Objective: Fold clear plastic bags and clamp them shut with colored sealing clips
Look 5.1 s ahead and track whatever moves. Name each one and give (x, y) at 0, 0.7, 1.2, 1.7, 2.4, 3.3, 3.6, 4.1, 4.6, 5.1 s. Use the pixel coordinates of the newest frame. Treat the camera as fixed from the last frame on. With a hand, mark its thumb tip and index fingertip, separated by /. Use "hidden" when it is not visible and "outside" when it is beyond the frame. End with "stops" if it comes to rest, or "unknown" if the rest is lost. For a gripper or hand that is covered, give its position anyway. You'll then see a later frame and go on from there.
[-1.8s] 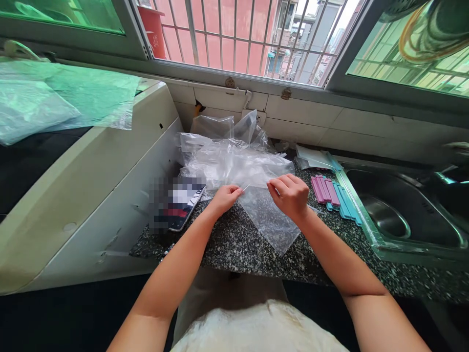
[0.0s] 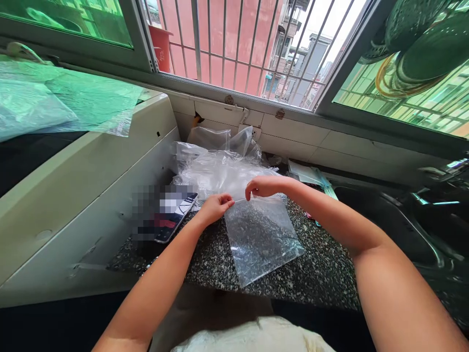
clear plastic bag: (259, 233) (255, 233) (259, 233) (261, 238) (258, 228) (249, 233) (250, 234) (253, 240) stops
left hand: (235, 203)/(232, 208) (234, 201)/(231, 206) (232, 203)/(238, 204) (236, 203)/(240, 203) (233, 201)/(236, 191) (236, 199)/(232, 205) (237, 197)/(231, 204) (241, 199)/(234, 206) (241, 202)/(234, 209) (241, 203)/(233, 211)
right hand: (256, 192)/(247, 203) (257, 202)/(253, 209) (256, 197)/(255, 201) (252, 195)/(255, 197) (257, 189)/(258, 193) (254, 191)/(254, 190) (255, 196)/(262, 200) (258, 197)/(264, 199) (257, 199)/(263, 203) (259, 202)/(265, 206)

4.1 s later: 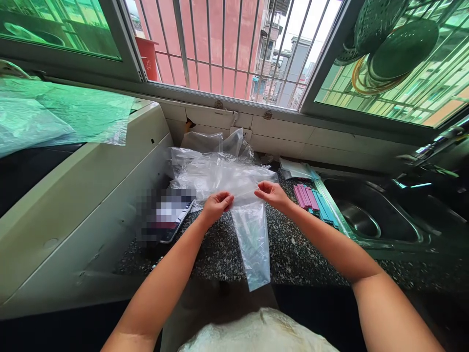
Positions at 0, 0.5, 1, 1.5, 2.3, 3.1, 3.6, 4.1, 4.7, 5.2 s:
clear plastic bag: (251, 233) (252, 234) (253, 235) (254, 245) (255, 251) (252, 252) (249, 248) (250, 251) (246, 255) (251, 248)
left hand: (237, 196)/(231, 204) (237, 198)/(232, 206) (238, 200)/(230, 208) (241, 204)/(235, 211) (244, 207)/(239, 214) (244, 208)/(241, 213) (243, 205)/(239, 210) (244, 206)/(237, 210) (243, 209)/(242, 213) (241, 203)/(240, 208)
right hand: (253, 192)/(259, 194) (252, 194)/(258, 198) (254, 198)/(260, 201) (250, 205)/(257, 208) (252, 207)/(254, 210) (250, 208)/(252, 211) (255, 204)/(258, 208) (254, 204)/(258, 208) (249, 208)/(253, 211) (253, 201)/(258, 205)

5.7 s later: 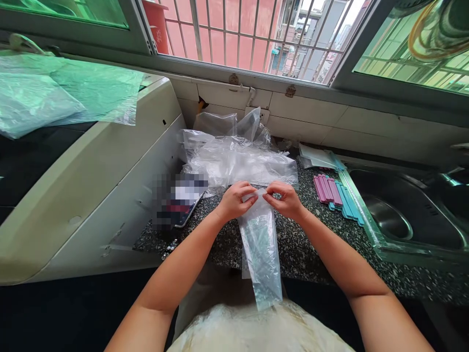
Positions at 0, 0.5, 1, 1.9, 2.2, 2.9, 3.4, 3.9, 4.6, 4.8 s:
clear plastic bag: (261, 244) (261, 237) (270, 237) (259, 201) (261, 200) (263, 202) (261, 206) (260, 210) stops
left hand: (257, 197)/(258, 196) (253, 189)/(250, 195) (254, 194)/(253, 193) (229, 169)/(225, 172) (230, 170)/(226, 173) (238, 174)/(234, 176) (244, 180)/(241, 184) (246, 182)/(244, 187) stops
right hand: (264, 194)/(268, 200) (264, 193)/(267, 199) (264, 193)/(268, 201) (293, 207)/(290, 206) (292, 204)/(290, 197) (301, 198)/(298, 195) (257, 182)/(257, 183) (252, 186)/(253, 191) stops

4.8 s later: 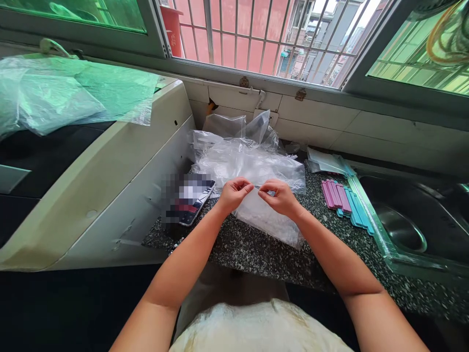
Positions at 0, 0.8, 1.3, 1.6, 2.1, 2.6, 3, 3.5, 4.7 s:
clear plastic bag: (267, 214) (267, 211) (263, 203) (263, 201) (263, 200) (264, 199) (263, 196) (264, 195) (267, 201)
left hand: (255, 187)/(252, 191) (252, 183)/(247, 188) (248, 179)/(245, 183) (250, 179)/(245, 184) (246, 177)/(243, 181) (249, 178)/(247, 178) (243, 174)/(239, 178) (242, 174)/(239, 179) (248, 177)/(244, 181)
right hand: (259, 192)/(259, 197) (259, 194)/(261, 197) (265, 190)/(267, 196) (265, 189)/(268, 196) (270, 188)/(273, 194) (273, 185)/(276, 192) (276, 185)/(277, 190) (280, 183)/(282, 190) (295, 194)/(297, 200)

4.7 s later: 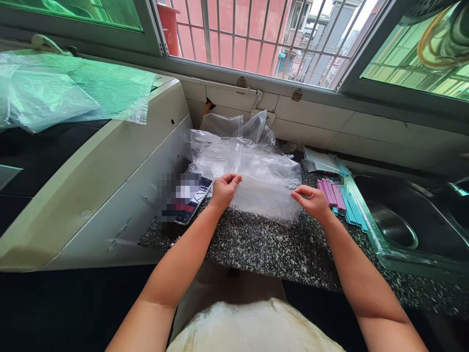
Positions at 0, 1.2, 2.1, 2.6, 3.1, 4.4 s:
clear plastic bag: (264, 199) (265, 200) (265, 206) (267, 208) (268, 216) (268, 223)
left hand: (244, 176)/(241, 180) (241, 174)/(238, 178) (246, 177)/(243, 182) (247, 179)/(244, 185) (251, 184)/(248, 189) (255, 188)/(251, 192)
right hand: (291, 193)/(293, 198) (298, 191)/(298, 196) (292, 200)/(293, 204) (292, 202)/(294, 207) (286, 209)/(289, 213) (279, 214)/(286, 220)

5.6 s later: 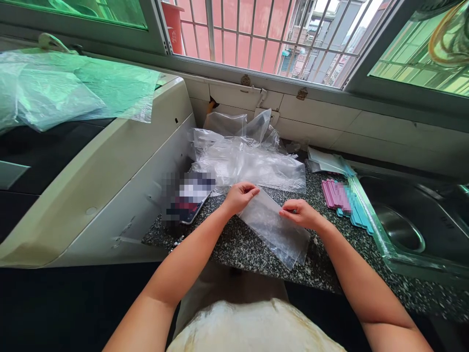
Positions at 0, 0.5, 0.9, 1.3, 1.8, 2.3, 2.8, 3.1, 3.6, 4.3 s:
right hand: (279, 211)/(288, 219) (279, 213)/(291, 220) (276, 210)/(278, 215) (276, 209)/(280, 216) (281, 203)/(285, 212) (279, 203)/(281, 210) (284, 199)/(285, 206) stops

